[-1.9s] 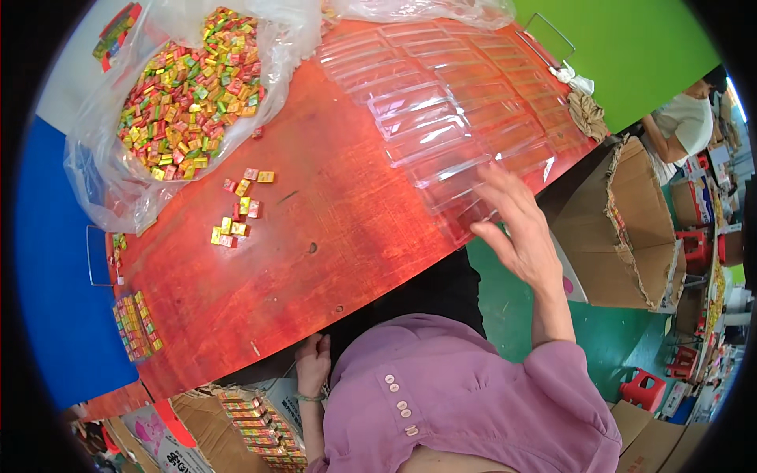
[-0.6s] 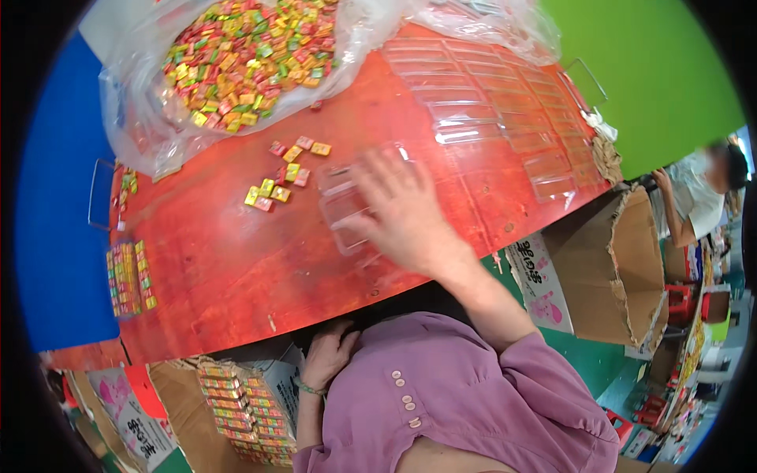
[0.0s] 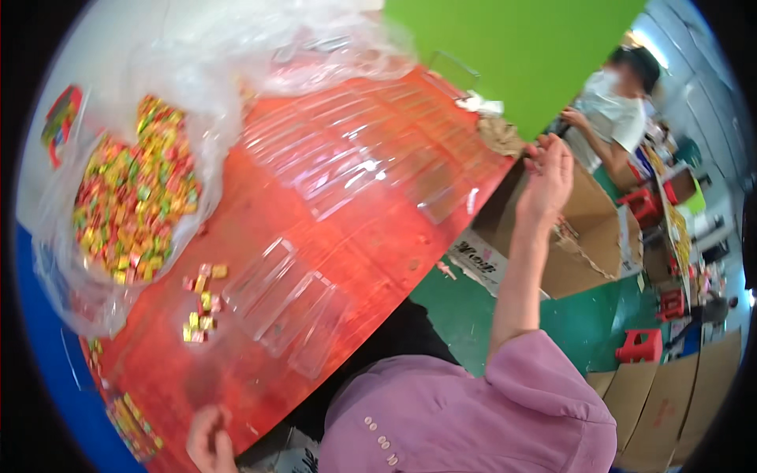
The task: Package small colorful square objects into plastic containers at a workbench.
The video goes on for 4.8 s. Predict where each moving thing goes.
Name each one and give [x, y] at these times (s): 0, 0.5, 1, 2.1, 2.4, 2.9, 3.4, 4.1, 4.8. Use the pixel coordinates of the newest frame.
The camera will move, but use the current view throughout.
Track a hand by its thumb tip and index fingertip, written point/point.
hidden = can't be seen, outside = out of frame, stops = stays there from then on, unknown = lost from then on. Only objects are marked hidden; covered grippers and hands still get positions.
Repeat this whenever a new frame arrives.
left hand: [219, 429]/[217, 412] [223, 330]/[209, 299] [220, 342]/[199, 318] [199, 340]/[185, 324] [202, 336]/[189, 324] [189, 333]/[178, 318] [194, 327]/[184, 317] [202, 341]/[186, 328] [204, 336]/[188, 322]
right hand: [557, 145]/[551, 134] [241, 273]/[229, 258] [220, 303]/[206, 293] [217, 321]/[202, 309] [222, 306]/[215, 291] [194, 325]/[195, 316] [205, 330]/[201, 318] [207, 322]/[200, 312] [220, 309]/[206, 300]

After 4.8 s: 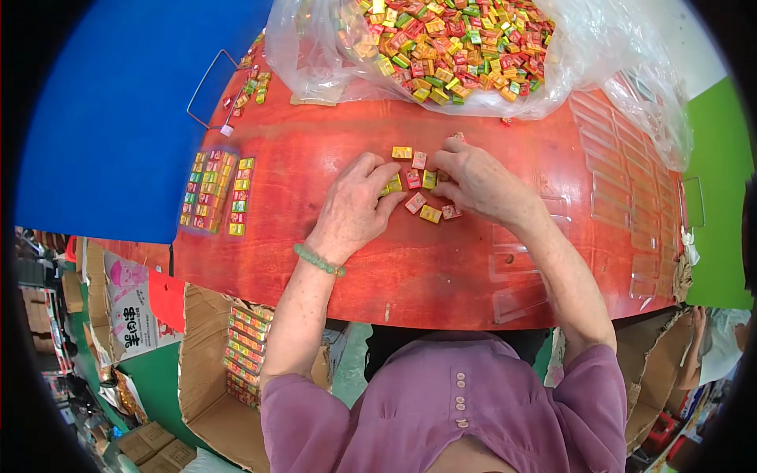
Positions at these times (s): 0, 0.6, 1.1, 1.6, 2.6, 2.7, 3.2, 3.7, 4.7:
row of colorful wrapped candies: [412, 180] [411, 181] [408, 183] [409, 182] [415, 182] [415, 181] [417, 181] [542, 193] [546, 207]
right hand: [438, 189]/[430, 169] [418, 159]/[429, 147] [457, 171]/[456, 157] [438, 189]/[445, 171] [457, 175]/[461, 164] [454, 183]/[453, 166] [433, 189]/[429, 173] [537, 192]/[538, 173] [560, 215]/[560, 200]

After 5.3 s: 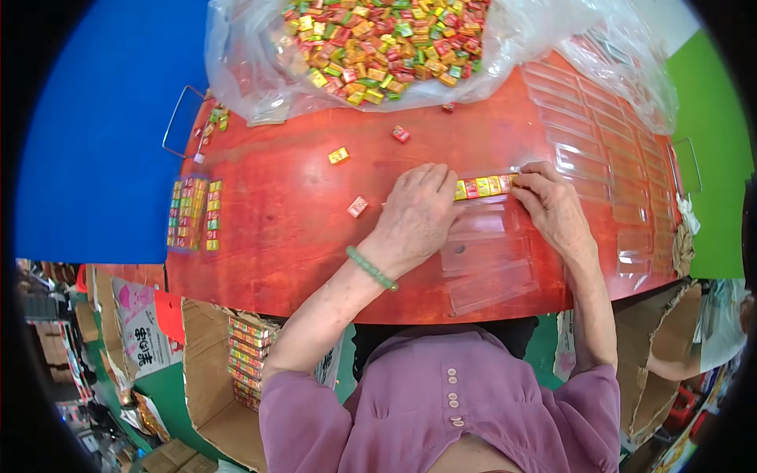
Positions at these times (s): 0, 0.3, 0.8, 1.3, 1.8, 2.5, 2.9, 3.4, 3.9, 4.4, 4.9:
clear plastic tray: [485, 189] [477, 177] [460, 170] [389, 158] [253, 207] stops
clear plastic tray: [483, 220] [483, 220] [483, 220] [483, 220] [483, 220] [458, 206] [458, 199] stops
clear plastic tray: [485, 254] [485, 254] [485, 254] [485, 254] [485, 254] [477, 255] [468, 253] stops
row of colorful wrapped candies: [483, 187] [472, 175] [456, 167] [384, 156] [253, 207] stops
yellow wrapped candy: [338, 155] [338, 155] [329, 159] hidden hidden [370, 212] [376, 213] [374, 204] [374, 204] [372, 204] [364, 200]
red wrapped candy: [401, 134] [401, 134] [401, 134] [401, 134] [401, 134] [401, 134] [401, 134] [401, 134] [389, 230] [380, 206] [374, 199]
pink wrapped candy: [357, 207] [357, 207] [357, 207] [357, 207] [357, 207] [357, 207] [365, 225] [346, 209] [348, 210] hidden hidden
pink wrapped candy: hidden hidden [397, 207] [409, 217] [409, 217] [409, 217] [409, 217] hidden hidden hidden hidden
left hand: [455, 211]/[452, 177] [446, 192]/[444, 167] [400, 195]/[391, 163] [397, 248]/[393, 204] [386, 253]/[393, 217] [337, 215]/[330, 177] [367, 234]/[367, 204] [345, 216]/[345, 190] [350, 224]/[347, 203] [369, 218]/[369, 192] [348, 214]/[357, 185]
right hand: [518, 192]/[516, 178] [507, 175]/[513, 169] [501, 158]/[503, 158] [436, 138]/[439, 140] [336, 155]/[331, 143] [487, 243]/[490, 208] [505, 228]/[511, 199] [412, 229]/[402, 212] [396, 240]/[392, 222] [384, 215]/[391, 204] [378, 206]/[379, 193]

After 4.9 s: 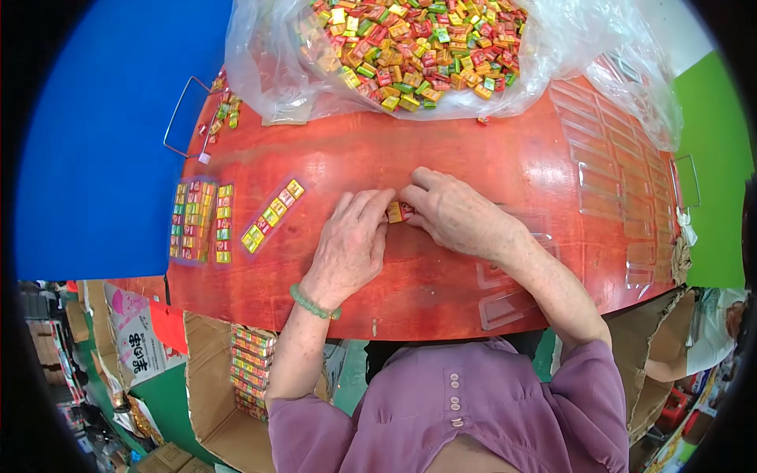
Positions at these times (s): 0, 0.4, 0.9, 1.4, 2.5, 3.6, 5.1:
yellow wrapped candy: [394, 212] [388, 218] [387, 218] hidden hidden hidden [379, 219]
red wrapped candy: [406, 212] [402, 213] [398, 214] [401, 217] [405, 217] [398, 221] [393, 221]
handful of colorful wrapped candies: hidden hidden hidden [409, 86] [430, 143] stops
left hand: [378, 227]/[391, 197] [374, 233]/[384, 196] [393, 234]/[389, 196] [411, 228]/[404, 203] [414, 221]/[406, 205] [408, 226]/[403, 210] [379, 239]/[377, 206]
right hand: [410, 219]/[411, 205] [398, 226]/[403, 210] [410, 191]/[409, 166] [372, 104]/[387, 81] [442, 196]/[440, 175] [450, 231]/[446, 207] [493, 173]/[491, 157]

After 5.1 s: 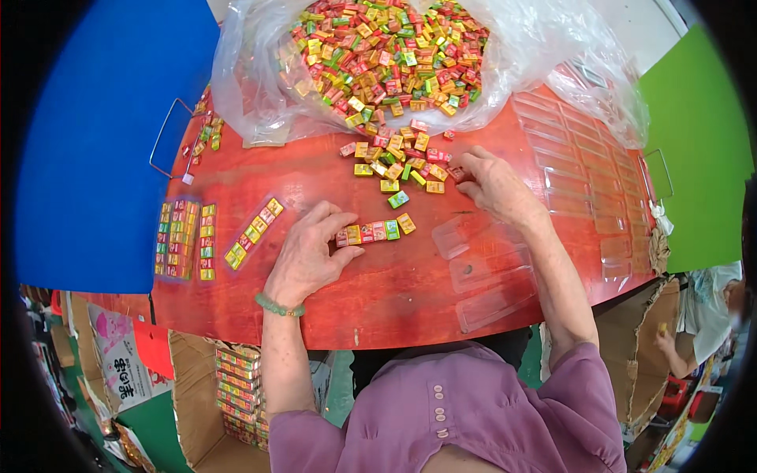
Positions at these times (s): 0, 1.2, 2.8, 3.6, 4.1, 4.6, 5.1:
row of colorful wrapped candies: [368, 233] [378, 230] [445, 233] [450, 233] stops
left hand: [355, 253]/[351, 221] [362, 244]/[359, 222] [442, 244]/[435, 226] [446, 243]/[441, 224] stops
right hand: [461, 183]/[457, 169] [405, 234]/[400, 219] [489, 216]/[480, 203] [470, 234]/[468, 221] [480, 221]/[485, 213] [475, 221]/[483, 218] [470, 228]/[474, 223]

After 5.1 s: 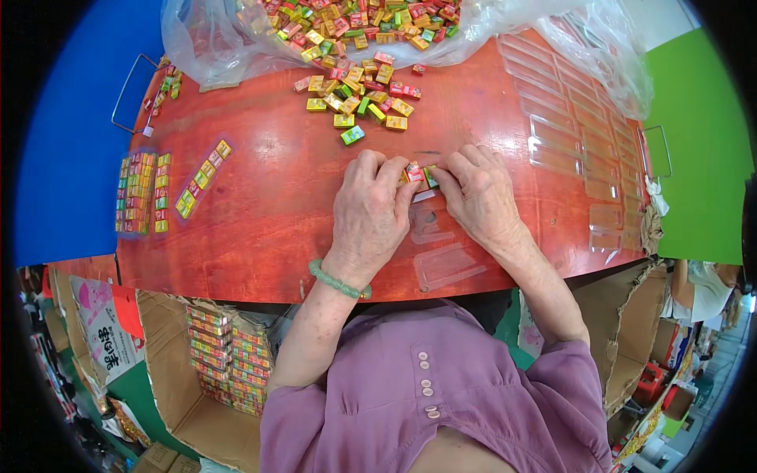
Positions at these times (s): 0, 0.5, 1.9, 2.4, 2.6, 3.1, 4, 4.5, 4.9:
clear plastic tray: [426, 184] [426, 184] [448, 178] [443, 177] [437, 177] [358, 208] [242, 170] [221, 189] [221, 189]
clear plastic tray: [440, 223] [440, 223] [440, 223] [440, 223] [440, 223] [440, 223] [440, 223] [450, 220] [464, 194]
clear plastic tray: [455, 265] [455, 265] [455, 265] [455, 265] [455, 265] [455, 265] [455, 265] [451, 263] [459, 239]
row of colorful wrapped candies: [418, 175] [415, 171] [448, 171] [447, 172] [440, 173] [361, 203] [242, 170] [221, 189] [221, 189]
left hand: [411, 185]/[403, 165] [405, 179]/[400, 161] [422, 218]/[411, 161] [428, 238]/[415, 174] [411, 231]/[400, 170] [354, 243]/[338, 195] [244, 205]/[223, 173] [400, 262]/[399, 211] [447, 260]/[438, 200]
right hand: [439, 173]/[445, 168] [426, 180]/[432, 165] [479, 159]/[474, 149] [485, 177]/[476, 159] [490, 173]/[484, 153] [407, 202]/[391, 182] [476, 220]/[468, 195] [455, 274]/[478, 211] [469, 254]/[484, 206]

